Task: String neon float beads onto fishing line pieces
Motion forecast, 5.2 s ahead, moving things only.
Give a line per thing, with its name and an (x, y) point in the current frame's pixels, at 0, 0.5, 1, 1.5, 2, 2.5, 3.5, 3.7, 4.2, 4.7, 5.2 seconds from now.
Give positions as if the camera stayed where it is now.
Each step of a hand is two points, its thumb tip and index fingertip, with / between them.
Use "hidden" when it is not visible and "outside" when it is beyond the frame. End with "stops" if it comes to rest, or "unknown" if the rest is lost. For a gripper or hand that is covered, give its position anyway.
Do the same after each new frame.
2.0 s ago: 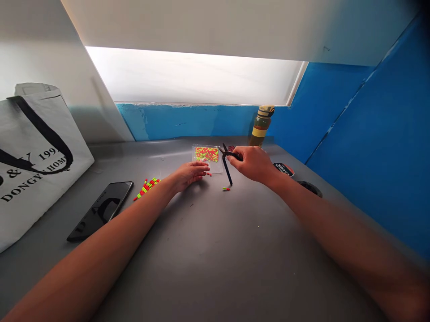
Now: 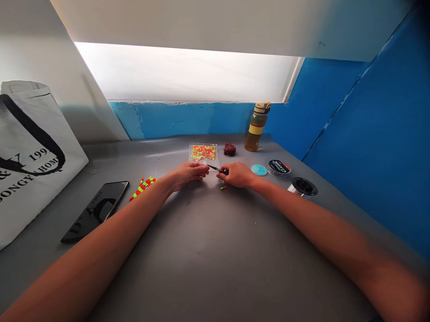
dark-handled pliers: (221, 170) (220, 169) (223, 163) (224, 163) (224, 162) (227, 161) (224, 164) (222, 167) (221, 169) (221, 169) (220, 173)
left hand: (209, 167)/(209, 171) (210, 167)/(210, 171) (215, 173)/(213, 177) (214, 178)/(214, 176) (213, 178)/(213, 178) (215, 181)/(214, 178) (206, 176)/(209, 173) (197, 168)/(197, 170) (198, 174)/(199, 175) (210, 172)/(207, 174) (207, 169)/(206, 168)
right hand: (218, 175)/(221, 175) (219, 173)/(220, 175) (221, 170)/(225, 173) (221, 170)/(225, 173) (223, 168)/(227, 172) (224, 167)/(229, 170) (222, 171)/(227, 174) (221, 172)/(223, 175) (221, 174)/(223, 177) (221, 174)/(223, 178) (216, 180)/(224, 184)

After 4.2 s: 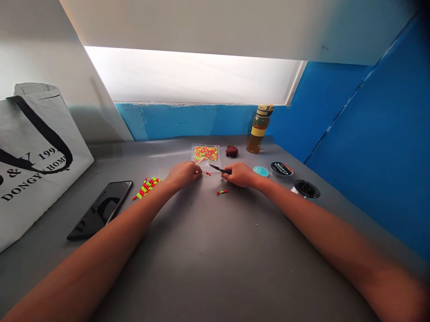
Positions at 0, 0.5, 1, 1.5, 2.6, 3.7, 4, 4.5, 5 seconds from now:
left hand: (200, 175)/(201, 176) (212, 173)/(209, 175) (209, 170)/(208, 168) (208, 168)/(209, 165) (208, 169)/(209, 166) (209, 169)/(211, 170) stops
right hand: (223, 175)/(225, 178) (223, 176)/(225, 179) (219, 181)/(226, 185) stops

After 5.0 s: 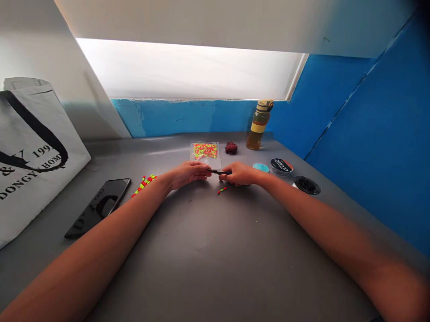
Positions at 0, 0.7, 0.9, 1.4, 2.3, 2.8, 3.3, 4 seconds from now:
dark-handled pliers: (221, 173) (217, 178) (213, 189) stops
fishing line with neon beads: (222, 190) (223, 189) hidden hidden (212, 177) (214, 176) (214, 180) hidden
left hand: (208, 167)/(211, 169) (207, 159)/(208, 160) (206, 156)/(205, 157) (207, 156)/(208, 157) (213, 169)/(213, 171) (216, 177)/(216, 177) (217, 178)/(216, 179) (217, 180)/(215, 181)
right hand: (220, 179)/(226, 182) (219, 181)/(221, 181) (220, 191)/(225, 193) (215, 168)/(226, 187) (219, 164)/(219, 166) (217, 174)/(215, 172) (216, 176)/(215, 176) (214, 178)/(215, 178)

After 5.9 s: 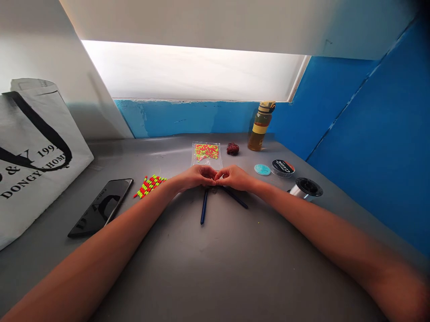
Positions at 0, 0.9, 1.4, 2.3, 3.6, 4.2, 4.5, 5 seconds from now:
dark-handled pliers: (212, 188) (212, 188) (212, 188) (213, 189) (228, 154) (228, 158) (224, 168) (224, 170)
fishing line with neon beads: hidden hidden hidden hidden (223, 183) (218, 193) stops
left hand: (217, 184)/(220, 179) (217, 172)/(216, 168) (211, 161)/(209, 160) (211, 163)/(209, 161) (211, 166)/(209, 164) stops
right hand: (215, 183)/(215, 184) (217, 169)/(216, 169) (215, 177)/(219, 184) (229, 194)/(234, 194) (229, 165)/(222, 154) (227, 167)/(224, 163) (226, 176)/(221, 167) (219, 174)/(221, 174)

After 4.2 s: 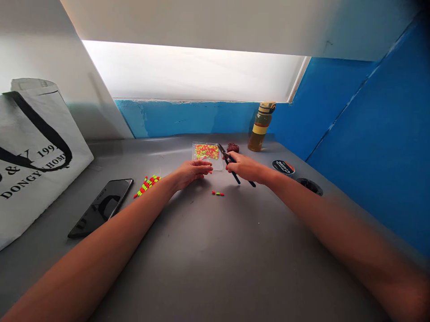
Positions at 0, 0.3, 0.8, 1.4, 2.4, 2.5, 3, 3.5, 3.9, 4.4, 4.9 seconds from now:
dark-handled pliers: (228, 158) (224, 168) (224, 171) (223, 169) (223, 169) (223, 169) (224, 166) (225, 165) (226, 164) (228, 163) (229, 162)
left hand: (212, 168)/(211, 165) (212, 166)/(210, 164) (212, 167)/(211, 165) (212, 166)/(213, 169) (213, 168)/(212, 171) (213, 168)/(212, 171) (215, 172)/(217, 174) (215, 173)/(215, 173) (216, 174)/(216, 174) stops
right hand: (227, 168)/(224, 163) (226, 176)/(221, 168) (219, 175)/(221, 174) (218, 173)/(223, 177) (219, 173)/(221, 176) (220, 173)/(221, 177) (221, 171)/(225, 174) (221, 171)/(226, 174) (223, 169)/(229, 173) stops

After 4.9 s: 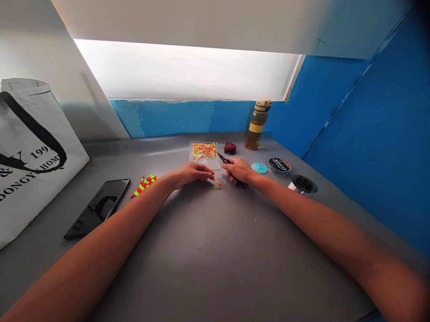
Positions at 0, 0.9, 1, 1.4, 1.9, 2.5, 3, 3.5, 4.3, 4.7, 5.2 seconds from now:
dark-handled pliers: (226, 161) (220, 165) (219, 166) (220, 167) (220, 167) (221, 167) (220, 168) (220, 168) stops
left hand: (213, 175)/(214, 175) (195, 174)/(200, 172) (196, 174)/(200, 172) (195, 170)/(197, 173) (196, 171)/(197, 173) (208, 169)/(206, 163) (203, 159)/(202, 160) (205, 165)/(204, 160) (204, 163)/(203, 159) stops
right hand: (222, 166)/(227, 169) (218, 171)/(222, 174) (218, 172)/(221, 175) (218, 172)/(221, 175) (217, 172)/(220, 175) (217, 173)/(220, 175) (217, 173)/(218, 174) (217, 174)/(219, 175) (217, 174)/(219, 176) (217, 175)/(219, 176) (217, 177)/(215, 175)

